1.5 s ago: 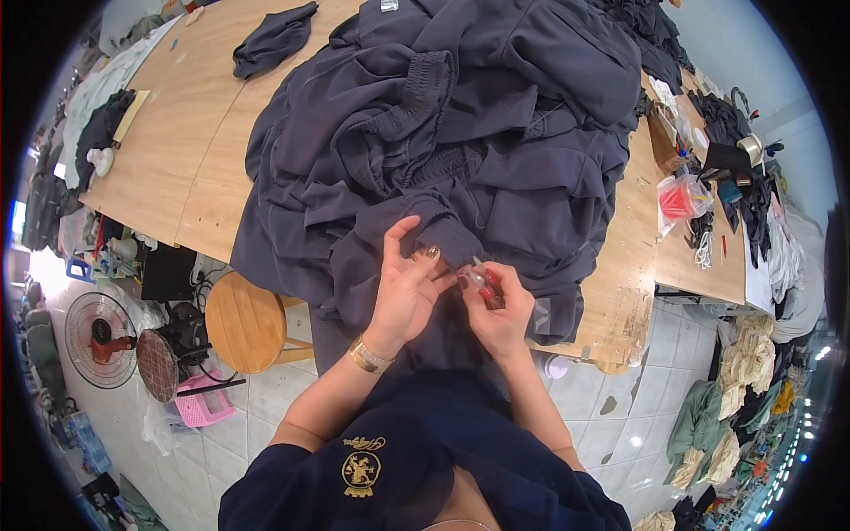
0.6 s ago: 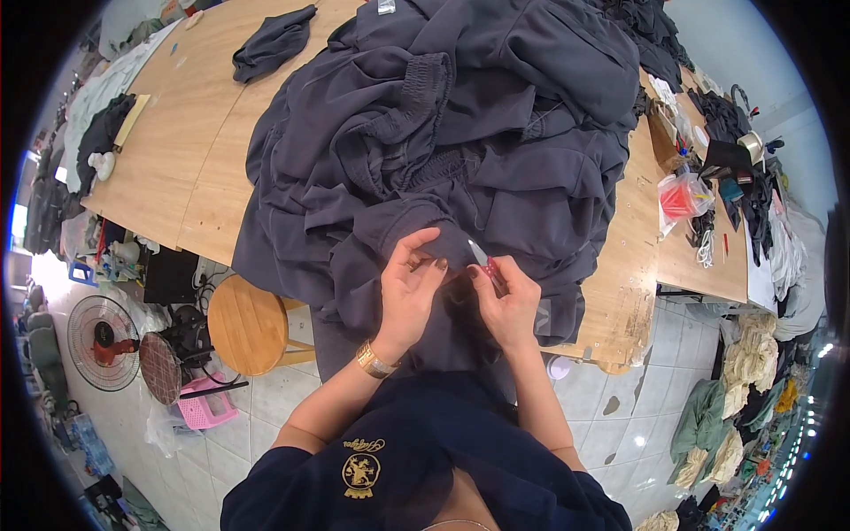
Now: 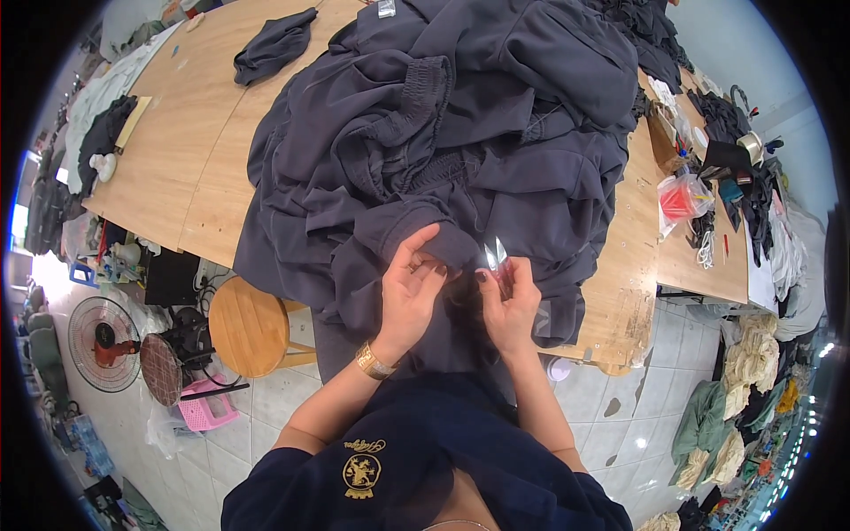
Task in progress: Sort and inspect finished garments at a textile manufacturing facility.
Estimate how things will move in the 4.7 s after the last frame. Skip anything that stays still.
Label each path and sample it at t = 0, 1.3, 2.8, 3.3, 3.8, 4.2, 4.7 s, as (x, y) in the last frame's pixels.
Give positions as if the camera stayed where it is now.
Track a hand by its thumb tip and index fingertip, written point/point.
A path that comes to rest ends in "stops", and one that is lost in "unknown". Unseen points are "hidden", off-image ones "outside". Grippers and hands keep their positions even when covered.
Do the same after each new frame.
red-handled thread snips: (498, 264) (531, 229) (503, 265) (507, 248) (481, 270) stops
left hand: (444, 267)/(436, 229) (440, 252)/(418, 299) (428, 252)/(452, 262) (422, 251)/(446, 252) (427, 252)/(443, 252) stops
right hand: (475, 273)/(495, 272) (490, 253)/(515, 252) (475, 268)/(471, 270) (493, 257)/(482, 253) (470, 277)/(491, 270) stops

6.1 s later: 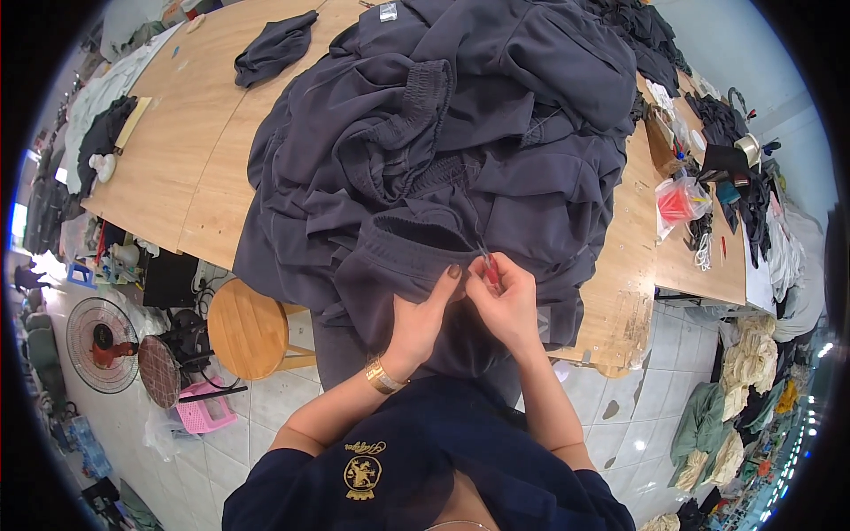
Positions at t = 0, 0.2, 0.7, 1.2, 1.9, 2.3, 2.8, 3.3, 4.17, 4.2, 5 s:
red-handled thread snips: (489, 265) (493, 276) (482, 268) (560, 286) (487, 278) (497, 271) (451, 321) (485, 271) (467, 259) (467, 259) (475, 254)
left hand: (453, 269)/(451, 256) (437, 256)/(442, 253) (427, 251)/(431, 260) (431, 250)/(437, 258) (427, 252)/(432, 255) (424, 251)/(436, 252) (430, 258)/(430, 249) (432, 275)/(434, 264) (435, 279)/(441, 265) (435, 279)/(441, 266) (446, 273)/(455, 268)
right hand: (465, 276)/(475, 279) (466, 302)/(471, 303) (471, 276)/(491, 271) (523, 266)/(531, 279) (471, 294)/(490, 273) (471, 273)/(486, 258) (453, 300)/(440, 285) (470, 285)/(484, 265) (455, 270)/(483, 263) (455, 270)/(483, 262) (469, 265)/(468, 261)

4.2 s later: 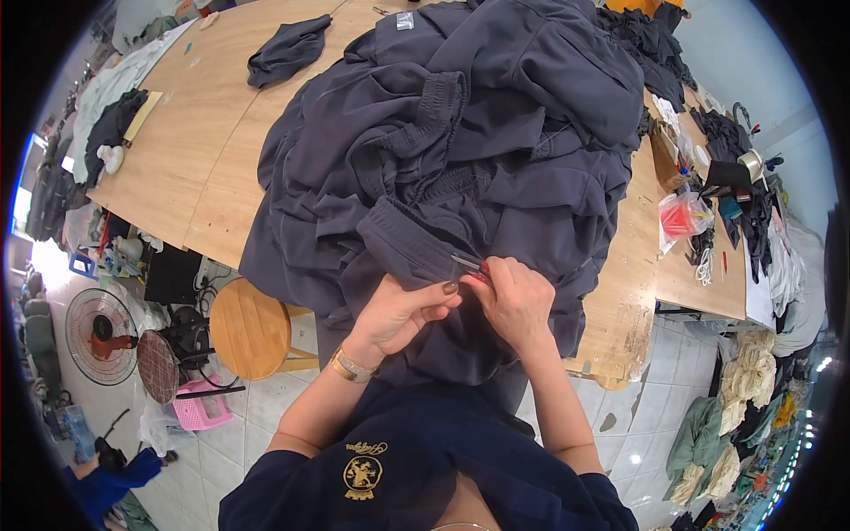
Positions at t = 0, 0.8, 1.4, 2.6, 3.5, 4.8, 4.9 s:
red-handled thread snips: (475, 268) (484, 263) (498, 266) (505, 278) (481, 274) (500, 278) (493, 302)
left hand: (444, 287)/(450, 274) (455, 281)/(463, 276) (443, 265)/(458, 274) (444, 267)/(454, 259) (432, 254)/(448, 264) (442, 259)/(452, 273) (435, 252)/(440, 270)
right hand: (463, 278)/(491, 272) (477, 274)/(476, 270) (476, 269)/(480, 277) (471, 281)/(471, 279) (467, 283)/(492, 279) (481, 282)/(480, 276) (472, 297)/(473, 291)

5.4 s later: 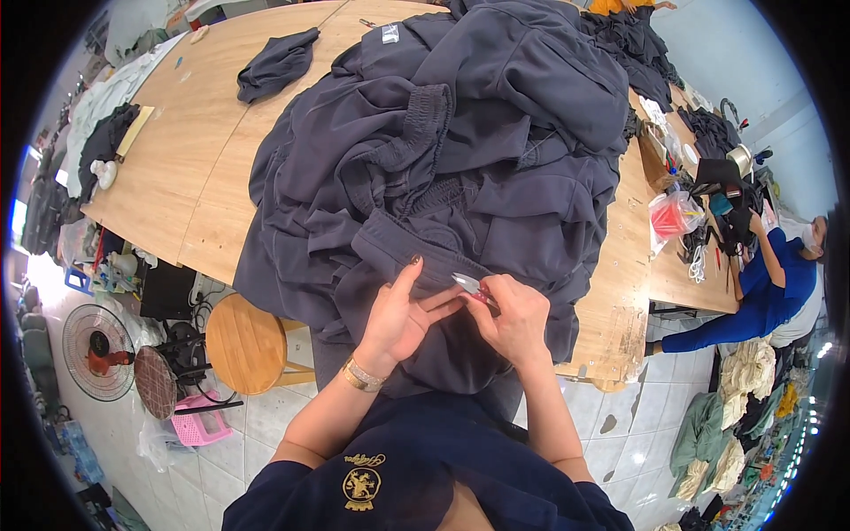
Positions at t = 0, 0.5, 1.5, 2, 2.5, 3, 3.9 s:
red-handled thread snips: (474, 288) (471, 289) (480, 278) (498, 284) (475, 283) (459, 283) (475, 283)
left hand: (415, 261)/(431, 269) (418, 263)/(437, 270) (445, 278)/(456, 275) (433, 268)/(448, 270) (444, 282)/(452, 269) (436, 277)/(446, 278) (425, 264)/(434, 271)
right hand: (465, 297)/(486, 292) (461, 298)/(481, 289) (470, 288)/(464, 282) (477, 287)/(476, 283) (464, 290)/(472, 275) (459, 289)/(468, 272) (471, 294)/(486, 283)

